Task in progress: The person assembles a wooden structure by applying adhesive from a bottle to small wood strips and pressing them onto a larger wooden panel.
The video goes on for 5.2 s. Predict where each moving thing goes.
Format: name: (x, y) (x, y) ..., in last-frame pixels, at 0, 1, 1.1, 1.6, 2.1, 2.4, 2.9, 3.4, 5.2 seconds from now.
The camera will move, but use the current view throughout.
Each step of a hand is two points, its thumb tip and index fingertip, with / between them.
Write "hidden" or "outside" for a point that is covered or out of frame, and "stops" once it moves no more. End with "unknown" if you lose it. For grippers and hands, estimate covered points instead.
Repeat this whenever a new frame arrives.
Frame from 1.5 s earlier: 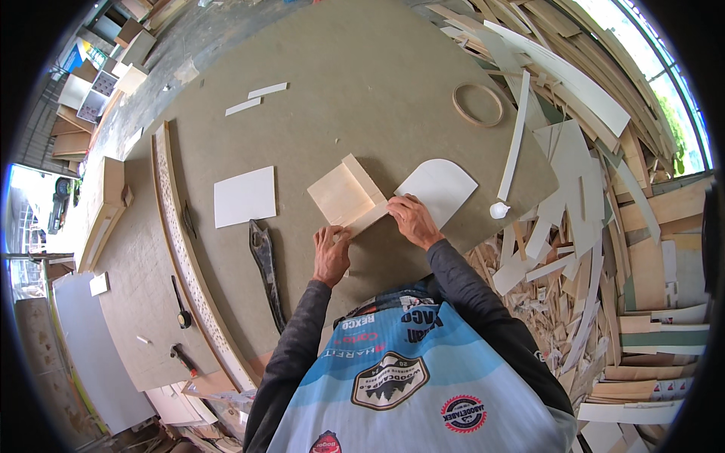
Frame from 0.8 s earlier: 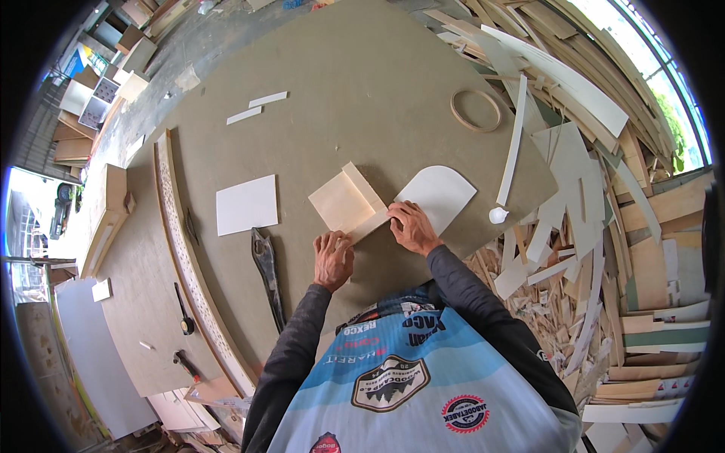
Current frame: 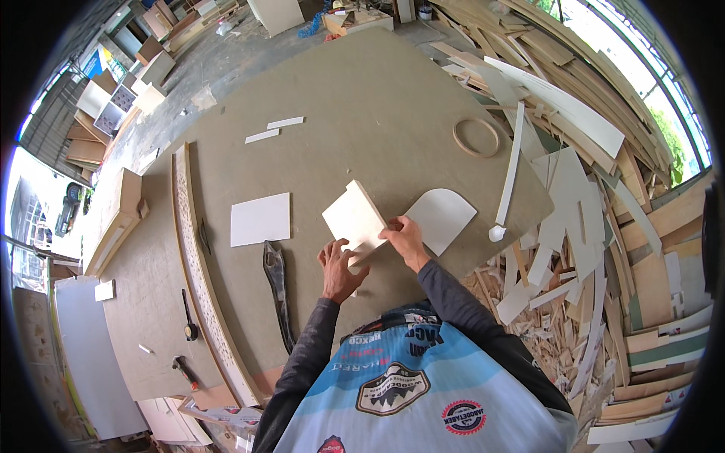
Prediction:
square plywood panel with raised edges and white backing: (356, 219) (327, 250) (329, 258) (337, 271) (340, 277) (346, 270) (351, 264) (347, 258) (358, 239)
left hand: (368, 267)/(358, 253) (303, 277)/(295, 261) (302, 281)/(295, 263) (319, 288)/(314, 276) (327, 293)/(319, 284) (339, 287)/(328, 277) (336, 287)/(325, 275) (333, 281)/(322, 270) (355, 284)/(347, 268)
right hand: (381, 233)/(391, 223) (372, 253)/(374, 226) (368, 260)/(366, 235) (358, 272)/(357, 256) (363, 272)/(366, 252) (374, 256)/(377, 243) (382, 248)/(386, 244) (378, 237)/(378, 234) (388, 233)/(391, 228)

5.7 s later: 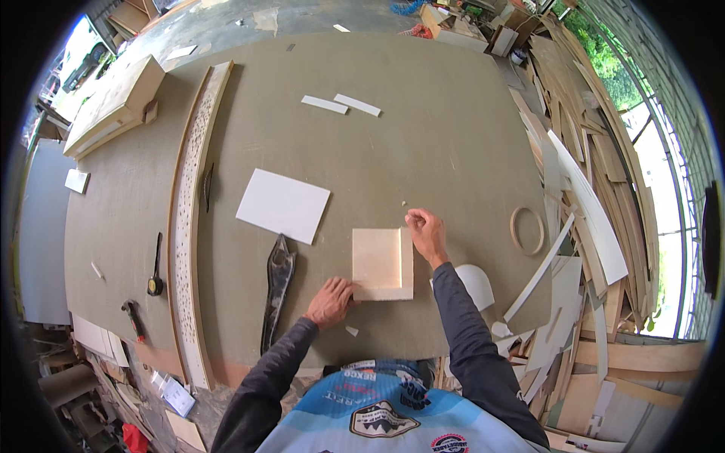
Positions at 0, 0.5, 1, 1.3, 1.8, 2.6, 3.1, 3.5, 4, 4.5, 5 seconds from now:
square plywood panel with raised edges and white backing: (382, 264) (385, 274) (386, 267) (386, 266) (389, 276) (398, 295) stops
short white strip: (324, 104) (319, 103) (379, 163) (437, 233) (409, 299) (353, 273) (354, 273) (356, 271) (356, 270) (365, 274) (395, 300)
small white glue bottle: (501, 330) (501, 330) (501, 330) (501, 330) (501, 330) (501, 330) (473, 319) (393, 326) (391, 324) (421, 311) (462, 297)
left hand: (355, 303)/(355, 287) (357, 313)/(360, 293) (338, 291)/(338, 263) (339, 285)/(330, 259) (375, 308)/(378, 286) (343, 294)/(338, 276) (349, 293)/(345, 277) (351, 291)/(345, 275) (351, 290)/(344, 274) (352, 294)/(346, 276) (368, 310)/(371, 293)
right hand: (407, 217)/(410, 215) (337, 128)/(340, 114) (385, 183)/(393, 172) (430, 242)/(437, 239) (400, 296)/(396, 297) (487, 327)/(501, 330) (460, 319)/(467, 317) (384, 327)/(393, 320) (383, 326)/(392, 320) (414, 314)/(423, 312) (453, 298)/(463, 295)

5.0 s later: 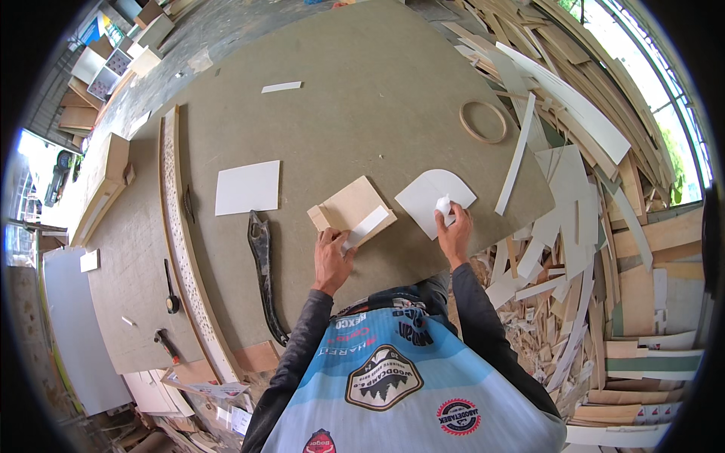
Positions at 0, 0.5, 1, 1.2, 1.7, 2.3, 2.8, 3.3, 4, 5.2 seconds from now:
short white strip: (365, 226) (374, 227) (373, 227) (373, 228) (374, 226) (374, 227) (373, 228) (369, 232) (368, 233) (370, 204)
left hand: (353, 251)/(349, 233) (359, 250)/(356, 232) (360, 249)/(356, 231) (359, 249)/(356, 231) (359, 248)/(357, 229) (360, 248)/(358, 229) (360, 249)/(359, 240) (353, 256)/(355, 242) (353, 254)/(356, 240) (373, 237)/(367, 227)
right hand: (435, 213)/(446, 206) (428, 223)/(439, 207) (399, 218)/(392, 213) (399, 216)/(392, 214) (398, 219)/(394, 214) (398, 219)/(401, 217) (393, 220)/(393, 220) (395, 220)/(395, 221) (390, 224)/(396, 224) (375, 227)/(373, 208)

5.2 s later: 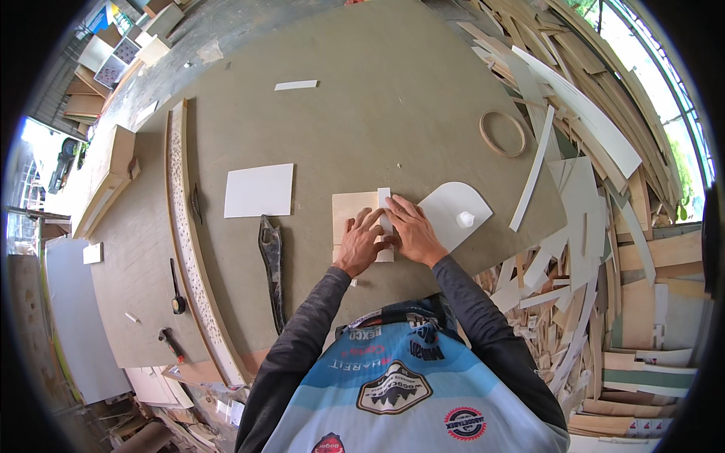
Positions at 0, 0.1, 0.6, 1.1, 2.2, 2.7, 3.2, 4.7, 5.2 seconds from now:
square plywood panel with raised edges and white backing: (360, 224) (360, 226) (366, 234) (366, 241) (367, 227) (375, 222) stops
short white strip: (385, 212) (384, 214) (392, 223) (388, 232) (387, 215) (391, 203) stops
short white strip: (296, 85) (296, 85) (296, 85) (305, 96) (344, 261) (350, 261) (342, 257) (405, 242) (405, 241)
small white glue bottle: (466, 219) (466, 219) (466, 219) (466, 219) (464, 213) (404, 271) (389, 276) (494, 226) (495, 226)
left hand: (388, 247)/(382, 236) (386, 249)/(382, 238) (355, 182)/(355, 174) (294, 109)/(294, 95) (349, 264)/(341, 256) (358, 262)/(359, 255) (339, 261)/(347, 250) (393, 254)/(390, 236) (393, 252)/(391, 235)
right hand: (390, 236)/(388, 217) (390, 236)/(389, 218) (390, 250)/(392, 224) (393, 259)/(393, 231) (455, 214)/(467, 210) (399, 276)/(411, 271) (386, 280)/(397, 275) (486, 227)/(500, 223) (425, 241)/(428, 229)

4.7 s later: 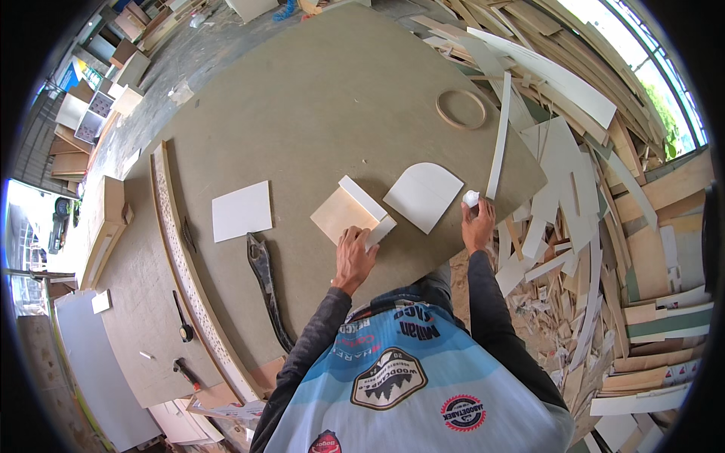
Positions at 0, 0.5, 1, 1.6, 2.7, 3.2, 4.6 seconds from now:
square plywood panel with raised edges and white backing: (352, 214) (352, 214) (352, 214) (352, 214) (352, 214) (352, 213) (362, 255)
left hand: (376, 248)/(369, 232) (376, 246)/(371, 230) (376, 246)/(371, 230) (356, 267)/(350, 250) (359, 267)/(354, 256) (383, 243)/(373, 227) (308, 258)/(328, 249)
right hand: (464, 204)/(478, 196) (404, 229)/(403, 216) (399, 229)/(393, 223) (398, 227)/(395, 225) (399, 229)/(397, 228) (385, 220)/(392, 214) (391, 225)/(384, 214)

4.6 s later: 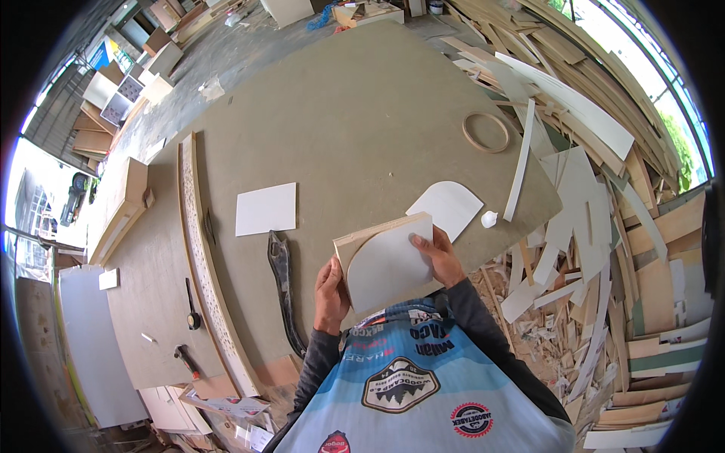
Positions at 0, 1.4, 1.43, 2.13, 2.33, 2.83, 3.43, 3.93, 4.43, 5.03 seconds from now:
square plywood panel with raised edges and white backing: (385, 260) (371, 256) (371, 255) (374, 245) (374, 247) (381, 247) (400, 267) (384, 256) (347, 244) (318, 255)
left hand: (330, 259)/(350, 253) (354, 266)/(335, 237) (355, 264)/(335, 235) (354, 263)/(337, 239) (355, 261)/(339, 241) (357, 263)/(351, 249) (381, 292)/(388, 275) (372, 263)/(377, 253) (338, 247)/(342, 241) (290, 265)/(297, 255)
right hand: (413, 236)/(407, 226) (398, 268)/(399, 246) (398, 267)/(398, 245) (428, 236)/(412, 227) (410, 228)/(395, 231) (413, 224)/(413, 232) (435, 214)/(421, 223) (405, 257)/(414, 237) (402, 259)/(409, 245) (388, 287)/(388, 274)

